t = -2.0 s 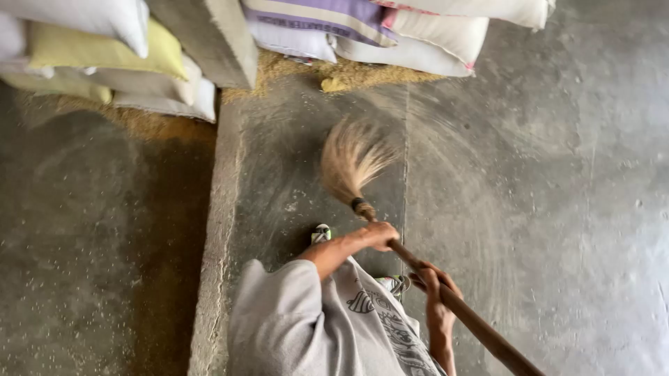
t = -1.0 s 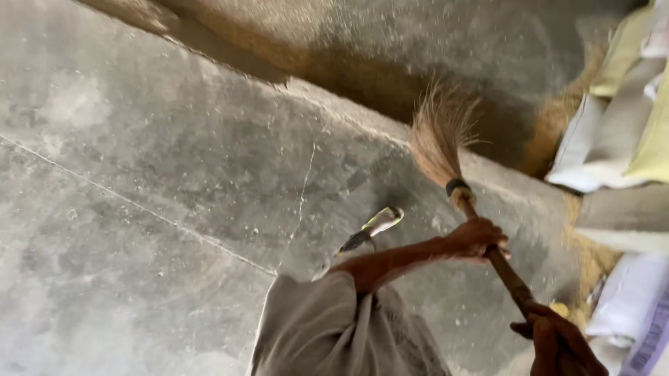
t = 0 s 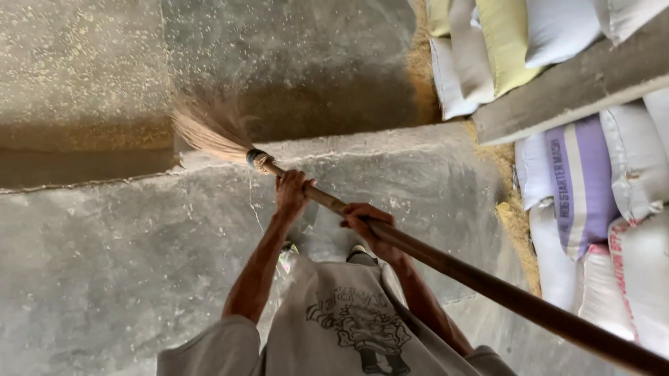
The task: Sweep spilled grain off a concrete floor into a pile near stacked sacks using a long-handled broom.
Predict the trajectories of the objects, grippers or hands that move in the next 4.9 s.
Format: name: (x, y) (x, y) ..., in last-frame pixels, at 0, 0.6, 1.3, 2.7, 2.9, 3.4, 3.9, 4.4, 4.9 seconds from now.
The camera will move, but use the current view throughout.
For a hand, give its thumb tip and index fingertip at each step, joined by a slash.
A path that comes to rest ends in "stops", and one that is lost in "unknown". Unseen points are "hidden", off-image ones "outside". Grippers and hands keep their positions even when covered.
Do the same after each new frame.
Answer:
long-handled straw broom: (326, 201) (435, 118) (356, 82) (358, 85) (328, 85) (299, 28) (382, 97) (295, 68) outside
left hand: (315, 180)/(305, 181) (435, 128)/(432, 122) (342, 105)/(336, 105) (362, 109)/(352, 112) (312, 111)/(301, 109) (297, 45)/(295, 40) (383, 114)/(380, 110) (280, 73)/(276, 77) (277, 23)/(277, 12)
right hand: (351, 220)/(346, 216) (453, 113)/(448, 112) (379, 39)/(375, 45) (403, 57)/(398, 70) (371, 42)/(363, 52) (354, 11)/(348, 15) (396, 88)/(397, 92) (309, 33)/(307, 28) outside

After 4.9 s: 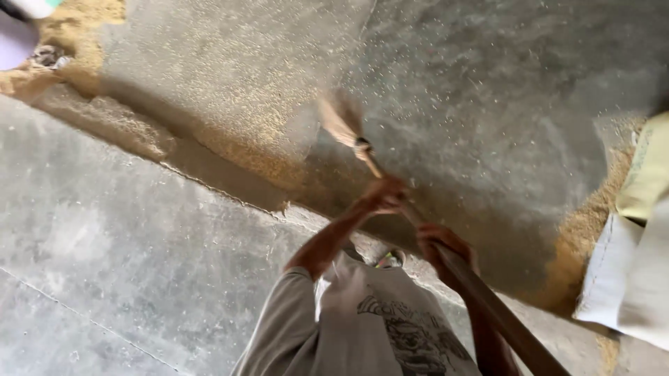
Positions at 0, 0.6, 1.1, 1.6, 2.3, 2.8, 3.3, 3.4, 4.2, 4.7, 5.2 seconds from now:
long-handled straw broom: (408, 211) (489, 293) (381, 193) (372, 133) (447, 175) (383, 71) (481, 72) (493, 87) (370, 39) outside (483, 33)
left hand: (401, 206)/(407, 199) (487, 295)/(489, 289) (378, 185)/(376, 184) (381, 138)/(381, 130) (445, 190)/(445, 185) (368, 92)/(372, 84) (480, 79)/(470, 76) (491, 97)/(485, 92) (363, 53)/(361, 51) outside (488, 55)/(490, 49)
right hand: (425, 242)/(423, 236) (514, 346)/(511, 337) (393, 197)/(395, 192) (390, 139)/(387, 134) (459, 172)/(458, 171) (404, 55)/(399, 55) (513, 76)/(510, 73) (513, 99)/(513, 93) (381, 11)/(378, 13) outside (500, 41)/(495, 46)

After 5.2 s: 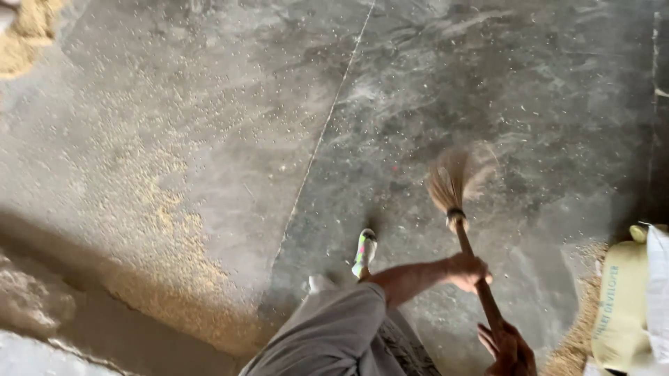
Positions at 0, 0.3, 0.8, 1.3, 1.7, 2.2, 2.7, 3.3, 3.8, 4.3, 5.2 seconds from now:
long-handled straw broom: (476, 274) (463, 259) (333, 178) (345, 101) (401, 139) (295, 119) (264, 26) (402, 54) (318, 63) outside (305, 18)
left hand: (481, 292)/(482, 283) (467, 273)/(465, 264) (321, 180)/(319, 176) (348, 111)/(347, 103) (410, 158)/(414, 148) (294, 130)/(290, 126) (260, 36)/(254, 36) (409, 77)/(410, 70) (324, 75)/(317, 74) (190, 17)/(183, 19) (310, 31)/(309, 27)
right hand: (510, 333)/(499, 321) (493, 290)/(484, 283) (360, 172)/(355, 170) (376, 106)/(372, 104) (429, 155)/(427, 161) (314, 100)/(313, 98) (286, 12)/(282, 9) (428, 36)/(424, 45) (332, 46)/(330, 49) outside (313, 5)/(312, 9)

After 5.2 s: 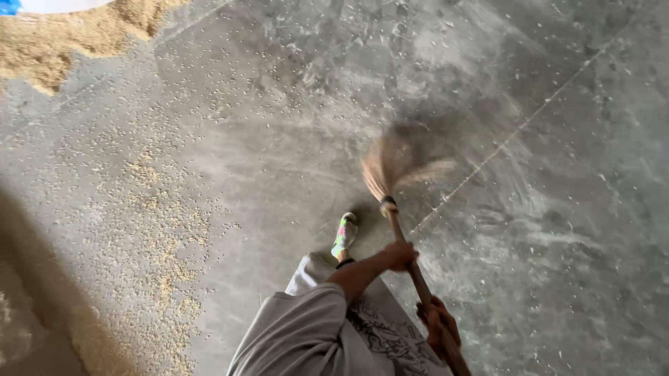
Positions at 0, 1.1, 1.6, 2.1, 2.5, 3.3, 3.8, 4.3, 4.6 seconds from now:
long-handled straw broom: (416, 275) (454, 168) (425, 194) (289, 71) (335, 20) (391, 37) outside (251, 62) (284, 193)
left hand: (412, 269)/(413, 260) (445, 165)/(444, 159) (422, 196)/(426, 188) (290, 79)/(279, 78) (342, 24)/(329, 20) (380, 57)/(381, 54) outside (235, 96)/(241, 99) (297, 185)/(289, 201)
right hand: (435, 313)/(431, 304) (486, 201)/(486, 193) (449, 216)/(444, 213) (310, 59)/(309, 56) (355, 23)/(354, 20) (416, 12)/(412, 15) outside outside/(257, 8) (310, 196)/(309, 201)

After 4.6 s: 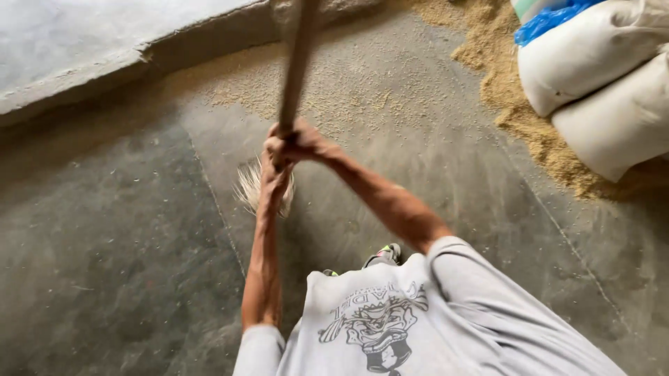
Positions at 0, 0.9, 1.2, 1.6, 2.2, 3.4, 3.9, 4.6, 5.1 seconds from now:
long-handled straw broom: (283, 136) (218, 242) (320, 190) (332, 141) (217, 235) (230, 155) (140, 193) (224, 108) (198, 77)
left hand: (294, 158)/(283, 150) (179, 251)/(181, 253) (302, 179)/(306, 178) (312, 141)/(314, 141) (221, 248)/(223, 249) (199, 167)/(201, 164) (127, 190)/(133, 194) (190, 90)/(195, 92) (156, 68)/(161, 67)
right hand: (268, 144)/(266, 147) (242, 237)/(235, 233) (341, 188)/(338, 184) (341, 138)/(350, 138) (216, 240)/(211, 232) (246, 149)/(253, 145) (153, 204)/(144, 200) (250, 118)/(251, 113) (224, 80)/(231, 76)

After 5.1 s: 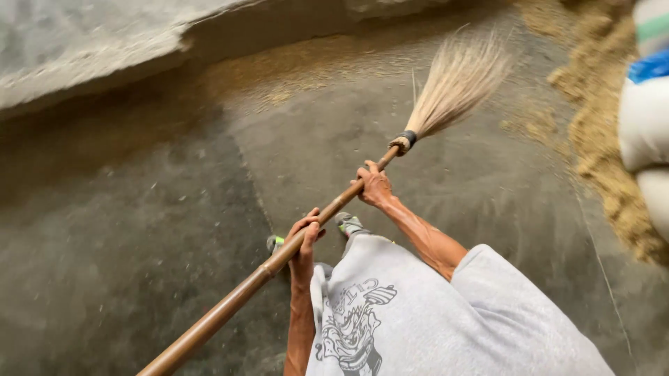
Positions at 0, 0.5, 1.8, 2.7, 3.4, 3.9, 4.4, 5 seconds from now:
long-handled straw broom: (339, 203) (157, 323) (279, 158) (169, 292) (343, 161) (307, 124) (188, 183) (319, 82)
left hand: (314, 225)/(316, 218) outside (248, 169)/(251, 163) (155, 362)/(159, 355) (317, 171)/(319, 165) (270, 142)/(272, 134) (198, 267)/(200, 256) (312, 66)/(314, 65)
right hand: (352, 182)/(359, 176) (165, 301)/(161, 292) (307, 141)/(314, 135) (173, 293)/(166, 286) (356, 156)/(364, 152) (313, 119)/(322, 116) (188, 184)/(185, 173) (323, 96)/(321, 87)

